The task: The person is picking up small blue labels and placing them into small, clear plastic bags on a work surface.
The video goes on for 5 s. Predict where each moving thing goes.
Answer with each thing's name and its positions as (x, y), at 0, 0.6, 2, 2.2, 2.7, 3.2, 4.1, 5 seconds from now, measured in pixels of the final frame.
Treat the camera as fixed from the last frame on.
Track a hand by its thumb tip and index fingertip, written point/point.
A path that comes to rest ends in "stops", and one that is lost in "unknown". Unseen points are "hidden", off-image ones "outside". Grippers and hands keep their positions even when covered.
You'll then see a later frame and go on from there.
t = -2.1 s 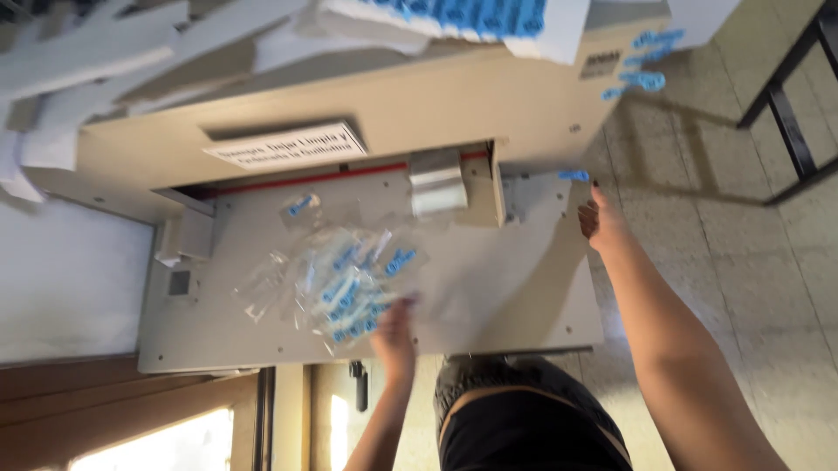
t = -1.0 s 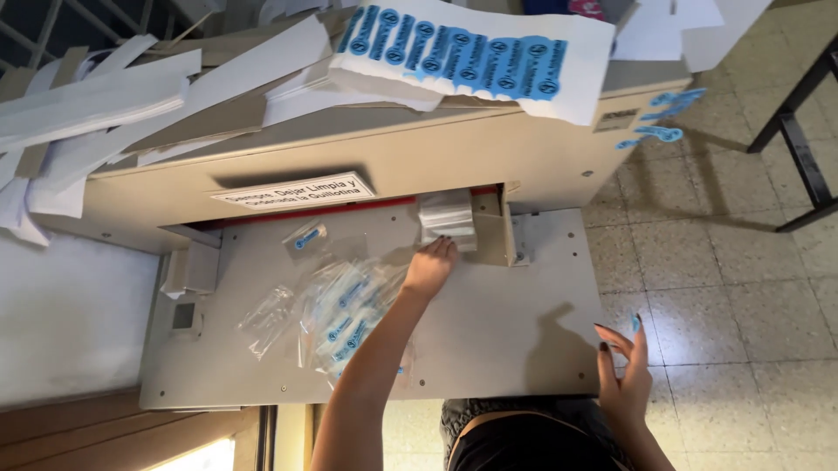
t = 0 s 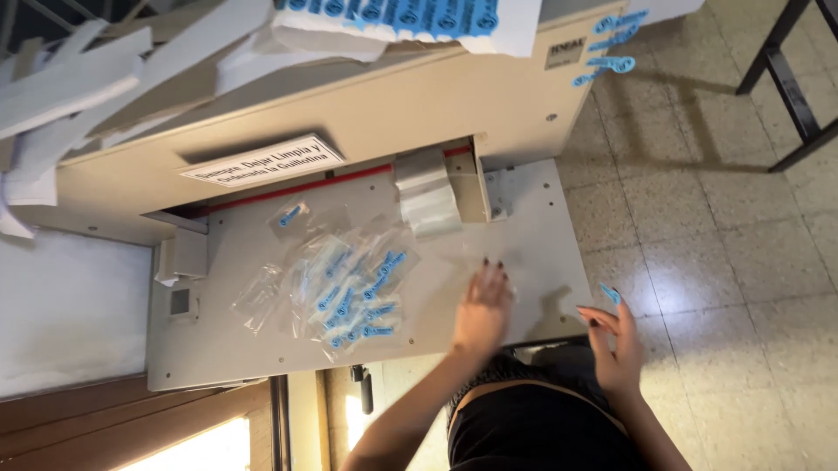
small blue label: (610, 293) (552, 308) (517, 324) (520, 323) (519, 325) (521, 324) (521, 325) (527, 334)
small clear plastic bag: (490, 268) (522, 294) (511, 298) (511, 298) (513, 299) (514, 300) stops
left hand: (496, 300)/(505, 279) (530, 331)/(528, 308) (502, 326)/(498, 322) (507, 327)/(504, 324) (504, 326)/(502, 326) (507, 328)/(503, 330) (506, 327)/(501, 327) (522, 354)/(526, 319)
right hand: (592, 323)/(610, 290) (558, 307)/(551, 304) (533, 323)/(536, 325) (536, 320)/(540, 329) (533, 324)/(539, 335) (535, 324)/(539, 333) (536, 325)/(540, 332) (560, 317)/(567, 331)

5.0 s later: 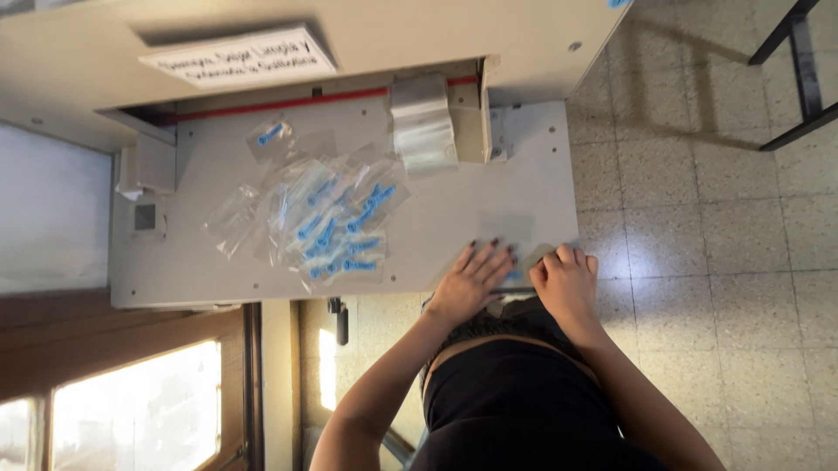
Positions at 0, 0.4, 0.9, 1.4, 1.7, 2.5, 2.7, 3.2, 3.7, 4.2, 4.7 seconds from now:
small blue label: (512, 276) (316, 196) hidden hidden hidden hidden hidden hidden hidden hidden hidden
small blue label: hidden outside outside (675, 136) (614, 210) (583, 211) (510, 215) (526, 255) (542, 241) (556, 257) hidden
small clear plastic bag: (507, 246) (321, 192) hidden hidden hidden hidden hidden hidden hidden hidden hidden
small clear plastic bag: hidden hidden hidden (424, 142) (425, 166) (478, 219) (491, 225) (527, 231) stops
small clear plastic bag: hidden hidden hidden hidden hidden (468, 222) (462, 230) (453, 241) (453, 249) stops
left hand: (504, 295)/(513, 261) (337, 241)/(331, 216) (380, 213)/(369, 187) (442, 181)/(431, 142) (430, 180)/(439, 167) (501, 254)/(499, 250) (478, 266)/(480, 260) (492, 282)/(489, 246) (518, 271)/(518, 273) (553, 271)/(552, 274) (585, 284)/(584, 288)
right hand: (546, 263)/(551, 277) (632, 60)/(662, 40) (671, 3)/outside (628, 168)/(658, 148) (586, 237)/(617, 223) (549, 258)/(577, 228) (515, 261)/(514, 229) (545, 276)/(542, 258) (565, 259)/(542, 247) (588, 260)/(558, 256) (614, 274)/(595, 254)

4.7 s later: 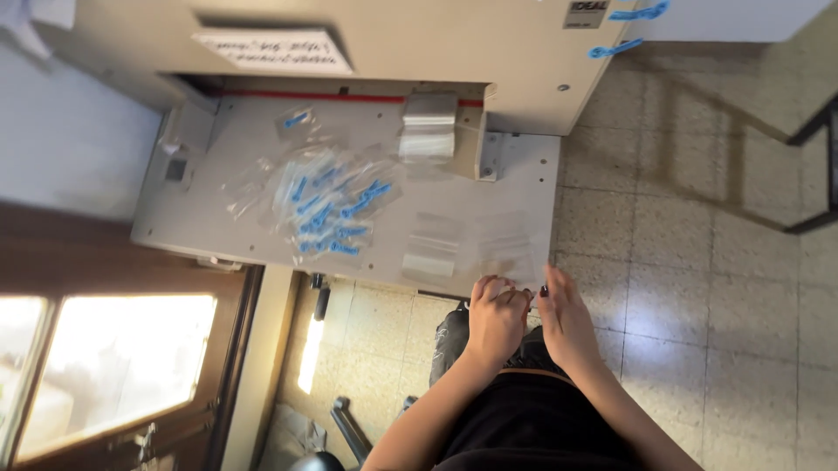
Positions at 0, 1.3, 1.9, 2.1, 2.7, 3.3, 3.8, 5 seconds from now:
small blue label: hidden (510, 270) (508, 269) (508, 270) (511, 269) (516, 278) (514, 295) (512, 277)
small clear plastic bag: (504, 246) (504, 246) (504, 246) (504, 246) (506, 246) (513, 250) (511, 261) (510, 253)
left hand: (526, 292)/(524, 296) (495, 273)/(492, 270) (493, 272)/(493, 272) (493, 270)/(492, 272) (497, 275)/(492, 276) (497, 282)/(496, 281) (498, 302)/(497, 301) (496, 275)/(496, 273)
right hand: (543, 282)/(541, 267) (527, 263)/(534, 276) (521, 264)/(532, 274) (521, 266)/(532, 275) (521, 265)/(532, 271) (527, 267)/(498, 256) (531, 263)/(513, 253) (521, 273)/(526, 277)

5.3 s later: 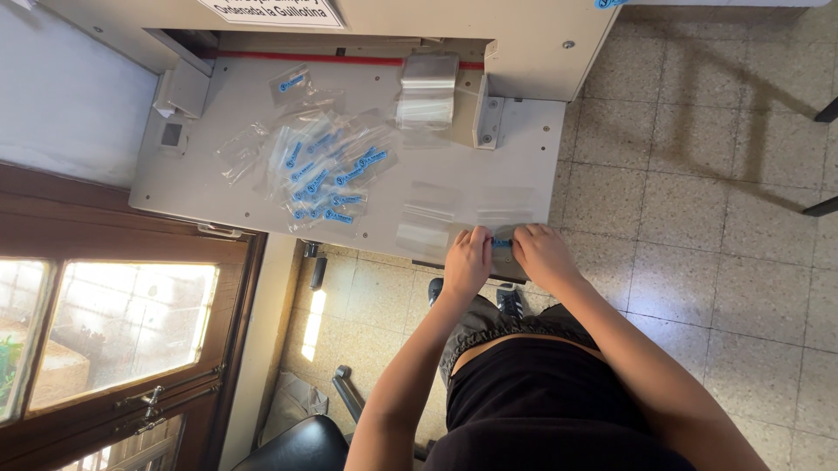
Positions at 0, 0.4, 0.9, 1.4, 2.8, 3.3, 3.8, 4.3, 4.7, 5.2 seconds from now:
small blue label: (609, 3) (609, 3) (609, 3) (609, 3) (410, 218) (393, 219) (400, 228) (400, 229) (399, 229) (372, 240)
small clear plastic bag: (504, 220) (505, 220) (509, 231) (476, 266) hidden hidden hidden hidden hidden hidden
small clear plastic bag: (427, 220) (427, 220) (427, 220) (427, 220) (427, 220) (427, 220) (430, 211) (429, 211) (430, 211) (397, 237)
left hand: (488, 243)/(487, 239) (489, 243)/(490, 229) (483, 246)/(485, 227) (479, 277)/(485, 275) (401, 220)/(405, 221) (387, 216)/(387, 224) (395, 230)/(391, 230) (397, 231)/(391, 230) (396, 232)/(389, 228) (383, 253)/(388, 251)
right hand: (510, 241)/(518, 245) (513, 243)/(517, 240) (518, 243)/(535, 248) (561, 203)/(566, 212) (430, 224)/(442, 214) (411, 223)/(416, 228) (418, 232)/(423, 240) (418, 232)/(422, 241) (419, 230)/(427, 238) (513, 177)/(525, 177)

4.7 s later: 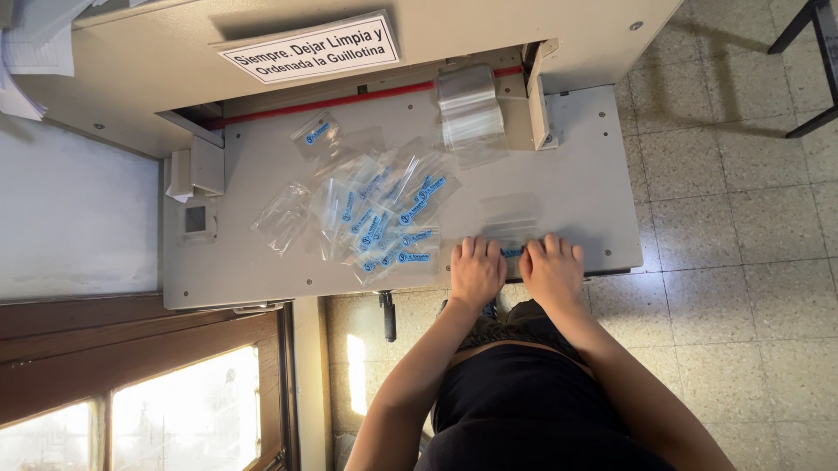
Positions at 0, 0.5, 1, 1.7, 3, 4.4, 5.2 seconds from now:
small blue label: (512, 253) (509, 272) hidden hidden hidden hidden hidden
small blue label: hidden outside outside (717, 250) (556, 248) (549, 255) (550, 256)
small clear plastic bag: (511, 226) (497, 262) (385, 199) hidden hidden hidden hidden
small clear plastic bag: hidden hidden hidden (522, 188) (552, 224) (541, 229) (541, 233)
left hand: (498, 257)/(490, 255) (512, 283)/(516, 279) (427, 242)/(409, 216) (559, 225)/(535, 189) (549, 252)/(544, 253) (536, 266)/(532, 267) (541, 268)/(533, 267)
right hand: (526, 248)/(535, 255) (610, 169)/(617, 167) outside (751, 259)/(730, 257) (579, 246)/(579, 253) (570, 248)/(574, 254) (572, 250)/(574, 256)

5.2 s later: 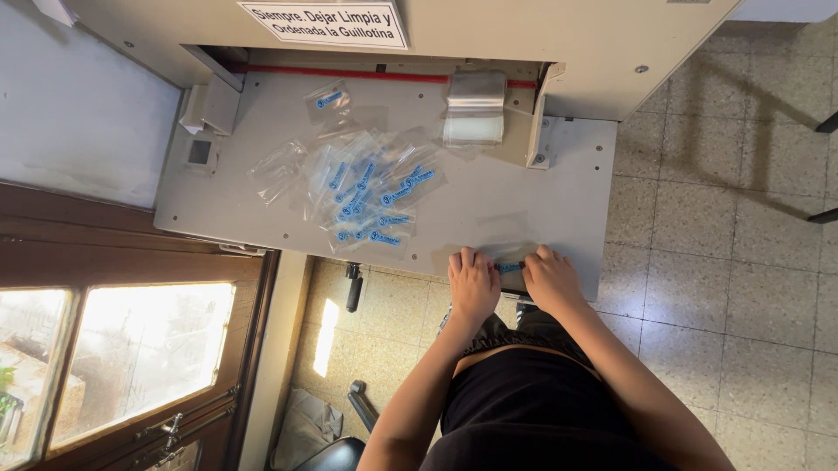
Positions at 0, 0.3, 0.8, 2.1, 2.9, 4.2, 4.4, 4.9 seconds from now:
small blue label: (509, 267) (509, 270) (512, 276) (512, 274) (371, 178) hidden hidden hidden
small blue label: outside outside outside outside outside (714, 122) (594, 215) (555, 236)
small clear plastic bag: (504, 242) (504, 244) (507, 247) (509, 247) (371, 172) hidden hidden hidden
small clear plastic bag: hidden hidden hidden hidden hidden (497, 187) (523, 234) (533, 254)
left hand: (494, 275)/(487, 272) (494, 276)/(488, 273) (496, 280)/(491, 278) (492, 279)/(487, 273) (362, 214)/(370, 203) (505, 216)/(508, 215) (533, 262)/(538, 257) (545, 290)/(549, 284)
right hand: (527, 266)/(530, 273) (527, 267)/(533, 276) (528, 270)/(538, 284) (532, 271)/(548, 280) outside (723, 135)/(762, 120) (607, 227)/(623, 203) (573, 252)/(578, 230)

